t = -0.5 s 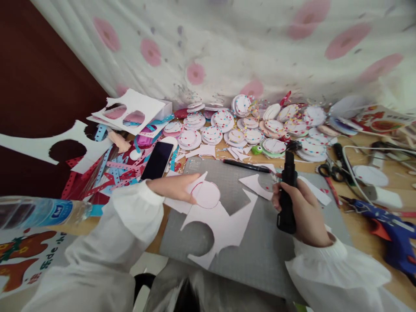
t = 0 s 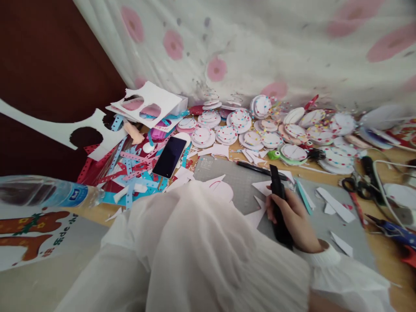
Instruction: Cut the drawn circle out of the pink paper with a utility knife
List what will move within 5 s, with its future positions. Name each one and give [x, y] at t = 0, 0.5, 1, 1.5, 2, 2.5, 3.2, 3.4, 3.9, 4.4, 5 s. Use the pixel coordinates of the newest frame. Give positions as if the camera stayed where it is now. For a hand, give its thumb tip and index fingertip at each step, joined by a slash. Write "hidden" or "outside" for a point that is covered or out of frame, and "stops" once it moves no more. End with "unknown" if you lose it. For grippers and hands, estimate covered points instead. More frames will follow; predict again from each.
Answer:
pink paper sheet with drawn circle: [222, 195] [222, 195] [235, 220] [220, 232] [234, 231] [228, 231] [223, 211] [219, 211] [220, 208] hidden hidden
black utility knife: [279, 205] [277, 194] [282, 204] [285, 198] [269, 191] [267, 190] [269, 188] [271, 191] [258, 212] [254, 210] [252, 215]
right hand: [270, 194]/[268, 191] [269, 193]/[267, 191] [272, 193]/[269, 190] [268, 197]/[270, 187] [250, 191]/[258, 186] [248, 192]/[257, 186] [262, 187]/[264, 175] [266, 197]/[265, 179] [261, 220]/[251, 194] [267, 223]/[248, 195] [264, 232]/[249, 203]

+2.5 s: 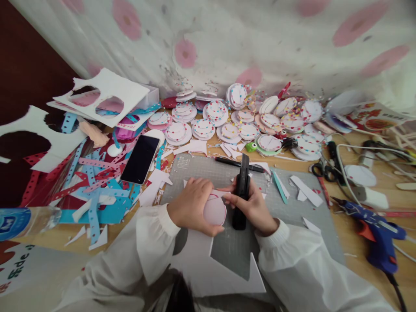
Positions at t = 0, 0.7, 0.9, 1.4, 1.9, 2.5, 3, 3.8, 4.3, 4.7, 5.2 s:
pink paper sheet with drawn circle: [203, 243] [199, 219] [196, 218] [197, 215] hidden hidden [196, 215] [197, 223] [205, 235] [205, 242] [208, 243]
black utility knife: [242, 192] [245, 188] [247, 191] [236, 214] [232, 211] [231, 216] [230, 222] [258, 200] [266, 206] stops
left hand: [221, 231]/[213, 199] [219, 220]/[203, 174] [207, 216]/[207, 176] [212, 213]/[210, 176] unknown
right hand: [225, 194]/[234, 185] [239, 186]/[241, 172] [243, 196]/[242, 176] [240, 219]/[229, 194] [246, 221]/[227, 194] [244, 230]/[229, 201] [237, 238]/[230, 208] [241, 206]/[238, 201] [230, 228]/[232, 239] [229, 237]/[233, 248] [231, 229]/[234, 240]

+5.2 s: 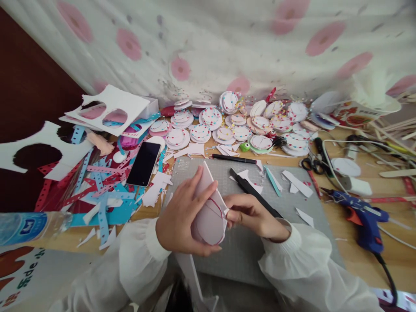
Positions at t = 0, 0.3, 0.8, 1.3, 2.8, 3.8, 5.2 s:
pink paper sheet with drawn circle: [205, 222] [202, 220] [179, 210] [143, 218] [205, 201] [206, 201] [201, 196]
black utility knife: [255, 194] [255, 194] [255, 194] [247, 187] [234, 191] [232, 193] [244, 212]
small triangular pink paper scrap: [226, 212] [230, 214] [235, 217] [223, 198] stops
left hand: [217, 250]/[217, 183] [210, 245]/[218, 185] [187, 222]/[190, 176] [161, 194]/[194, 175] [213, 226]/[212, 164] [216, 231]/[218, 164] [211, 213]/[212, 158]
right hand: [225, 214]/[230, 225] [233, 207]/[228, 220] [254, 213]/[229, 209] [247, 191]/[245, 181] [228, 195]/[233, 197] [228, 195]/[233, 198] [228, 190]/[223, 194]

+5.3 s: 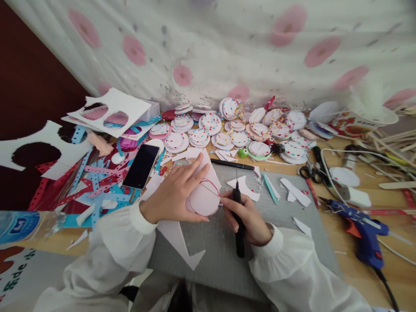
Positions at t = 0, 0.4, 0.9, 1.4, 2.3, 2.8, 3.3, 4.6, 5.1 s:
pink paper sheet with drawn circle: [198, 202] [208, 212] [205, 207] [193, 213] [197, 193] [195, 191] [189, 190] stops
black utility knife: [239, 220] [236, 225] [239, 222] [254, 198] [244, 189] [282, 186] [243, 198] [236, 226] [237, 231]
left hand: [208, 223]/[213, 166] [215, 236]/[223, 171] [211, 230]/[216, 170] [193, 226]/[211, 182] [196, 212]/[201, 174] [197, 178]/[202, 167] [199, 182]/[199, 164] [202, 184]/[198, 163] unknown
right hand: [221, 197]/[218, 201] [220, 205]/[225, 210] [222, 202]/[227, 206] [237, 185]/[243, 184] [240, 183]/[246, 168] [251, 185]/[251, 182] [222, 196]/[222, 190] [218, 211]/[208, 205] [221, 216]/[211, 209]

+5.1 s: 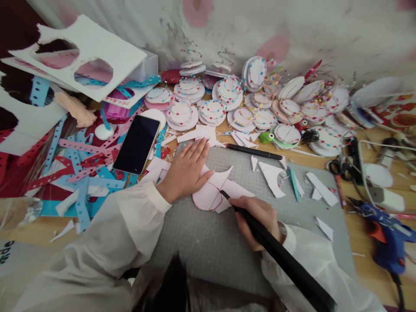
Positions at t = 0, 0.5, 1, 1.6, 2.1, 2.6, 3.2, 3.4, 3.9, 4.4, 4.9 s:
pink paper sheet with drawn circle: [209, 187] [209, 187] [209, 187] [209, 187] [209, 187] [209, 187] [211, 162] [211, 164] [209, 169] [216, 171] [229, 186]
black utility knife: [278, 251] [268, 266] [250, 272] [305, 279] [262, 227] stops
larger pointed pink paper offcut: hidden hidden hidden hidden hidden hidden hidden hidden hidden [239, 206] [237, 246]
right hand: [241, 217]/[231, 209] [235, 223]/[230, 213] [226, 232]/[226, 223] [274, 234]/[275, 221] [285, 204]/[280, 183] [248, 179]/[243, 180] [259, 179]/[254, 177] [244, 186]/[238, 183] [242, 194]/[238, 199] [250, 204]/[243, 207] [253, 228]/[242, 229]

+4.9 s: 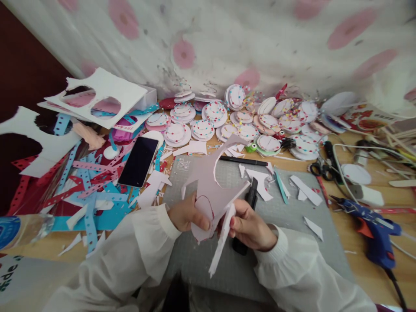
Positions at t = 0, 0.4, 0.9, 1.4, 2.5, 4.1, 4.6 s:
pink paper sheet with drawn circle: [208, 186] [197, 178] [184, 163] [201, 175] [200, 171] [189, 182] hidden
black utility knife: [245, 220] [245, 220] [245, 220] [245, 220] [245, 220] [225, 229] [218, 235]
larger pointed pink paper offcut: [222, 238] [313, 245] [231, 180] [238, 182] stops
left hand: [209, 231]/[227, 221] [205, 218]/[208, 200] [208, 187]/[203, 172] [215, 187]/[214, 194] [222, 212]/[217, 206] [191, 169]/[191, 195] unknown
right hand: [232, 221]/[228, 226] [289, 213]/[279, 226] [240, 185]/[238, 190] [214, 208]/[213, 217] [217, 202]/[222, 213] [207, 242]/[221, 230] [202, 260]/[210, 226]

